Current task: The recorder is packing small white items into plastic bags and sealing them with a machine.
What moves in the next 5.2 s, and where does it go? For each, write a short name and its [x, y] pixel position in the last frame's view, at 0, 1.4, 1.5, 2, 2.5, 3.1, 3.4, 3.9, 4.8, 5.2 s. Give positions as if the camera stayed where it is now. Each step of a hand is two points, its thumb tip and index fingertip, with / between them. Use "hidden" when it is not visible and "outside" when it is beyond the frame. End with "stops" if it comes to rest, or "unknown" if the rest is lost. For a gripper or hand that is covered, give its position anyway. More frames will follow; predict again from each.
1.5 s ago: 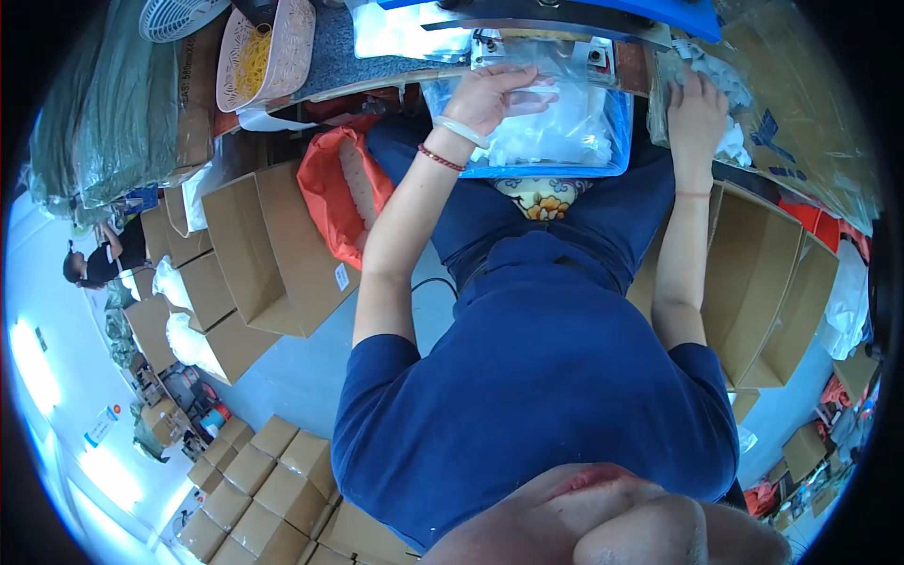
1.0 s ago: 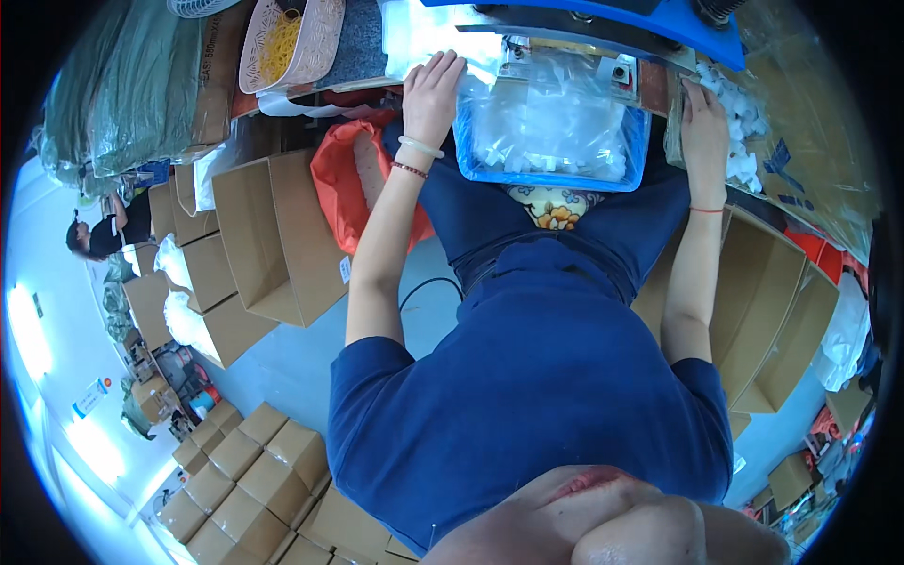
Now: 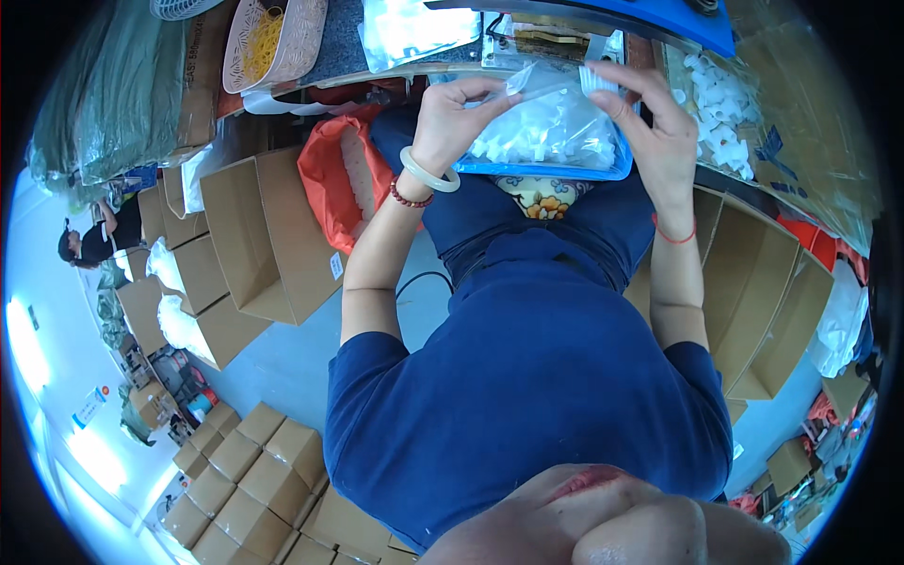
small clear pouch: [537, 96] [550, 72] hidden hidden hidden hidden hidden hidden hidden hidden
small clear pouch: [420, 31] [429, 60] [499, 82] [546, 125] [555, 74] [555, 77] hidden hidden hidden hidden
small clear pouch: hidden hidden [420, 27] [420, 27] [420, 27] [475, 63] [537, 97] [558, 94] [552, 72] hidden
small clear pouch: hidden hidden hidden hidden hidden [420, 33] [420, 33] [420, 33] [471, 63] [541, 111]
white plastic spout: hidden [667, 90] [580, 109] [565, 101] hidden hidden hidden hidden hidden hidden
white plastic spout: hidden hidden hidden hidden hidden [578, 112] [566, 74] [565, 49] hidden hidden
white plastic spout: hidden hidden hidden hidden hidden hidden hidden hidden [604, 103] [567, 82]
left hand: [512, 100]/[507, 90] [450, 73]/[446, 63] [471, 83]/[468, 74] [535, 124]/[543, 121] [533, 69]/[539, 68] [455, 82]/[450, 70] [511, 107]/[509, 96] [542, 101]/[557, 106] [457, 80]/[451, 69] [518, 111]/[519, 100]
right hand: [598, 100]/[597, 73] [664, 102]/[667, 85] [592, 118]/[592, 97] [576, 101]/[570, 78] [680, 100]/[685, 89] [587, 117]/[588, 99] [572, 90]/[573, 67] [613, 70]/[614, 55] [618, 107]/[624, 87] [571, 96]/[572, 71]

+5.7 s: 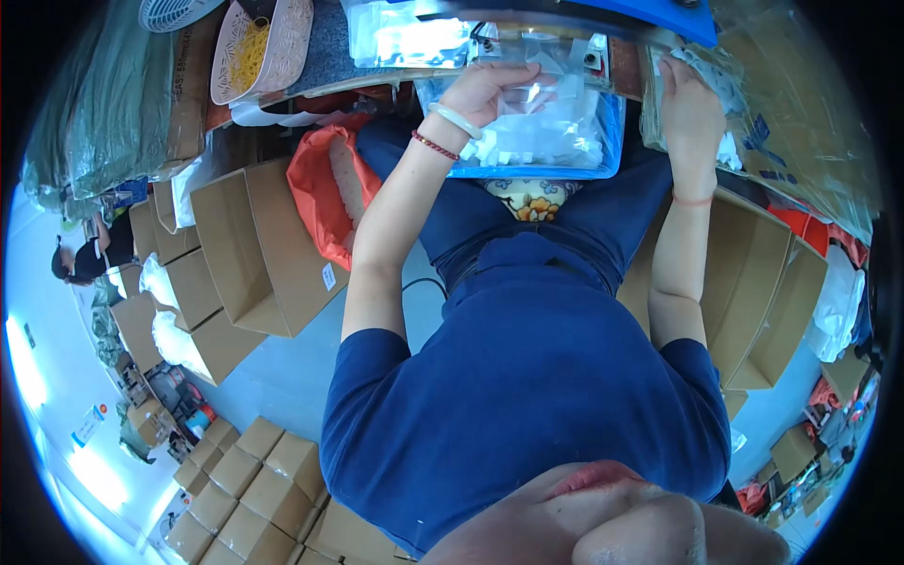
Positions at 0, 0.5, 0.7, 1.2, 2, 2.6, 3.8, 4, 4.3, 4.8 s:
small clear pouch: [410, 38] [415, 49] [434, 69] [525, 107] [537, 74] hidden hidden hidden hidden hidden
small clear pouch: hidden hidden [410, 31] [410, 31] [410, 31] [484, 80] [536, 71] [536, 71] hidden hidden
small clear pouch: hidden hidden hidden hidden hidden [411, 31] [401, 26] [411, 47] [409, 56] [533, 100]
white plastic spout: hidden hidden [654, 89] [554, 78] hidden hidden hidden hidden hidden hidden
white plastic spout: hidden hidden hidden hidden hidden hidden hidden [681, 85] [688, 81] [596, 70]
left hand: [534, 68]/[549, 73] [435, 74]/[428, 49] [438, 79]/[429, 69] [507, 106]/[504, 99] [499, 61]/[497, 54] [461, 96]/[455, 85] [437, 43]/[424, 22] [440, 77]/[434, 50] [421, 68]/[423, 61] [508, 105]/[506, 94]
right hand: [662, 65]/[663, 54] [677, 70]/[690, 57] [644, 95]/[657, 81] [559, 89]/[559, 62] [665, 66]/[668, 52] [557, 117]/[557, 92] [665, 79]/[677, 65] [671, 84]/[687, 77] [684, 83]/[696, 72] [597, 94]/[598, 67]

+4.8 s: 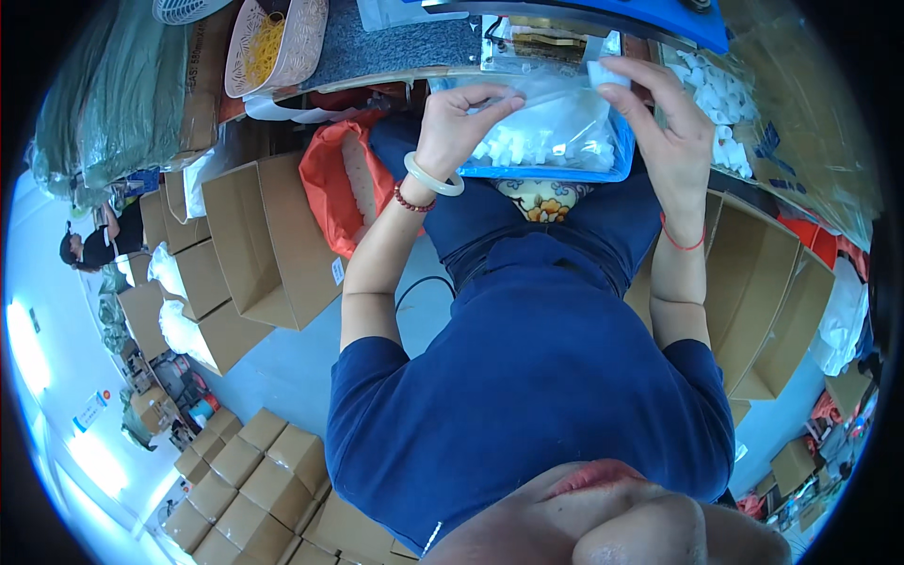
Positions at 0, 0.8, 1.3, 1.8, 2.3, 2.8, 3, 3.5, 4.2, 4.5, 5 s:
large clear bag of spouted pouches: [542, 136] [542, 136] [542, 136] [542, 136] [542, 136] [531, 122] [537, 126] [523, 155] [537, 142] [527, 139] [530, 128]
small clear pouch: [544, 102] [565, 88] [566, 92] hidden hidden hidden hidden hidden hidden hidden hidden
thin stack of clear pouches: [403, 14] [403, 14] [422, 41] outside outside hidden hidden hidden hidden hidden hidden
left hand: [519, 107]/[517, 96] [541, 74]/[554, 79] [457, 77]/[454, 51] outside [430, 120]/[424, 110] [445, 94]/[432, 89] [474, 101]/[470, 96] [315, 172]/[310, 156] [565, 140]/[578, 134] [564, 163]/[572, 148] [517, 101]/[543, 109]
right hand: [607, 98]/[607, 71] [684, 86]/[682, 63] [683, 90]/[683, 74] [682, 82]/[686, 60] [632, 163]/[635, 152] [623, 88]/[624, 89] [613, 102]/[618, 99] [706, 204]/[710, 198] [580, 156]/[575, 145] [567, 149]/[565, 132] [543, 140]/[533, 131]

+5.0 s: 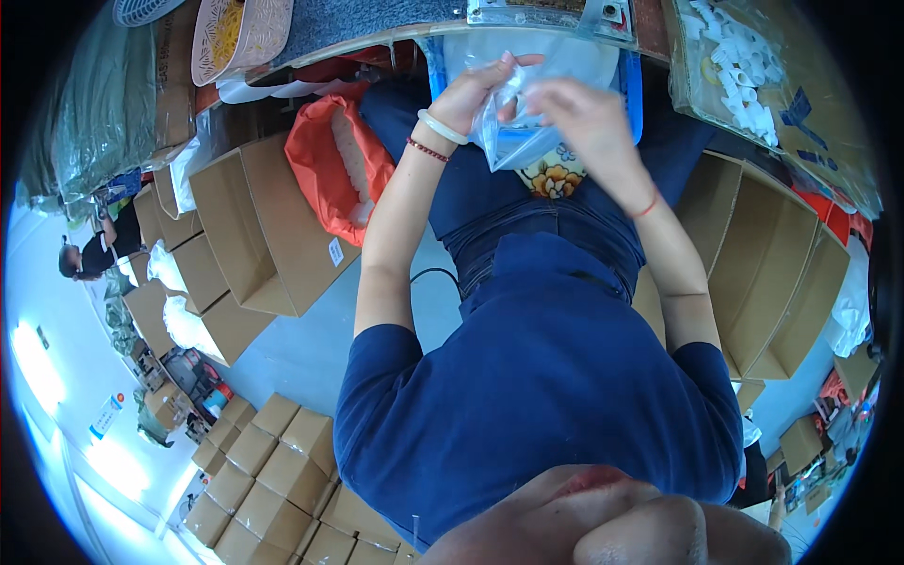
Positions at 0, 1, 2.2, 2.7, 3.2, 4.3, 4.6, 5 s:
large clear bag of spouted pouches: [534, 85] [545, 84] [572, 84] [569, 90] [558, 117] [804, 372] [787, 331] [787, 331]
left hand: [517, 55]/[547, 65] [542, 58]/[539, 80] [521, 83]/[516, 80] [502, 77]/[487, 60] [541, 229]/[545, 222] [531, 94]/[532, 88] [516, 96]/[514, 95] [515, 101]/[509, 94]
right hand: [549, 96]/[538, 88] [575, 73]/[566, 66] [533, 78]/[531, 78] [530, 153]/[529, 142] [573, 160]/[584, 139] [783, 382]/[785, 381] [754, 319]/[755, 321] [615, 192]/[616, 175]

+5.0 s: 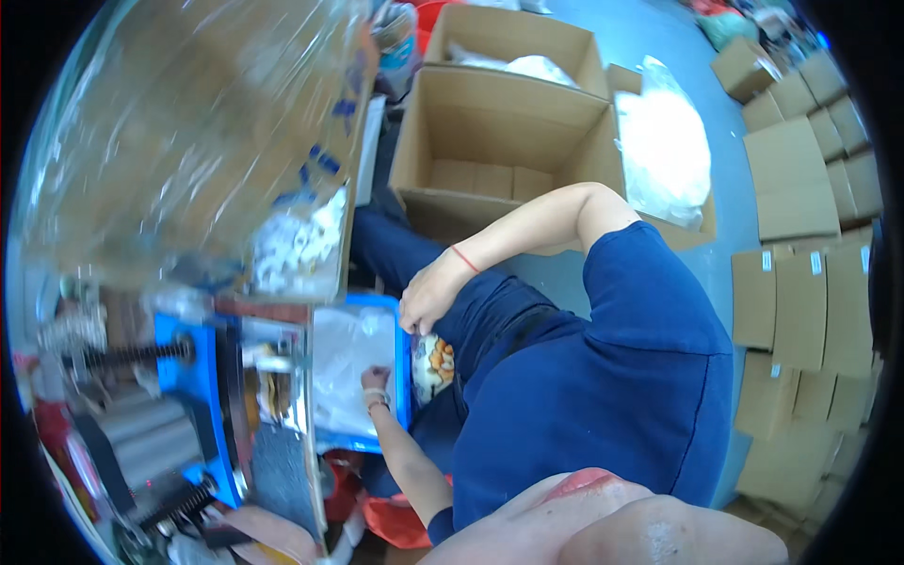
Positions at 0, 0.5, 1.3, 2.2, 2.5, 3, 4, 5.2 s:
large empty clear plastic bag: [350, 364] [359, 366] [338, 419] [369, 438] [370, 429] [378, 396] [372, 359] [359, 372]
left hand: [389, 368]/[384, 371] [337, 374]/[345, 375] [330, 441]/[332, 433] [393, 509]/[380, 505] [382, 481]/[359, 475] [384, 482]/[380, 485] [355, 424]/[363, 426] [327, 428]/[332, 429]
right hand: [428, 333]/[416, 329] [385, 349]/[384, 342] [370, 329]/[352, 325] [391, 217]/[385, 210] [392, 255]/[377, 256] [383, 221]/[386, 211] [359, 241]/[353, 230] [308, 248]/[291, 247]

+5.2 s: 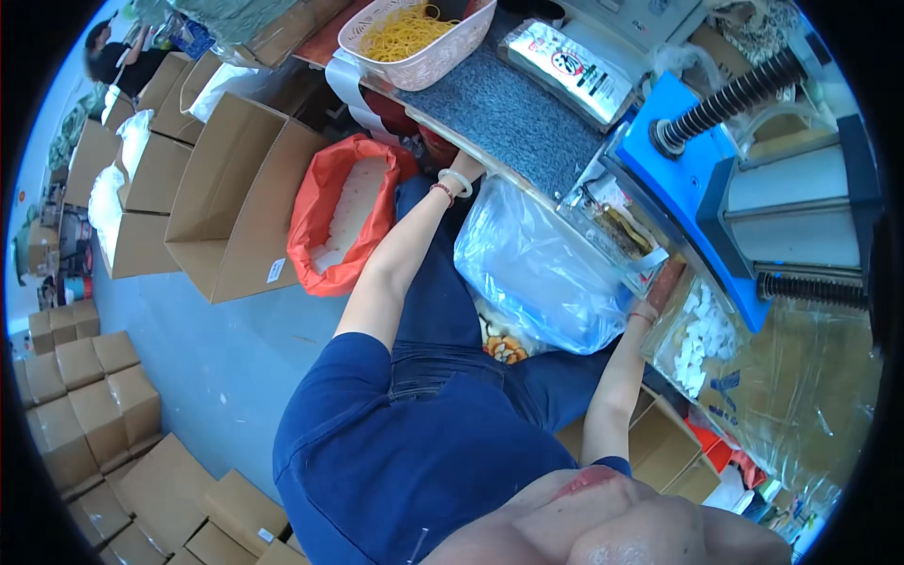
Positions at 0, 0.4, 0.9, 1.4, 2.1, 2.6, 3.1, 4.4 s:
large empty clear plastic bag: [544, 268] [532, 266] [524, 258] [535, 262] [514, 257] stops
thick bundle of plastic pouches: hidden hidden hidden hidden hidden [343, 253] [354, 202] [451, 237]
left hand: [485, 164]/[478, 165] [475, 169]/[472, 168] [509, 170]/[511, 166] [527, 176]/[522, 163] [329, 269]/[326, 272] [344, 264]/[330, 269] [346, 219]/[341, 203] [441, 268]/[420, 242]
right hand: [652, 263]/[662, 249] [647, 268]/[652, 254] [571, 273]/[581, 264] [554, 225]/[564, 217] [547, 260]/[551, 254] [536, 270]/[539, 265] [498, 239]/[512, 209] [471, 241]/[476, 233]

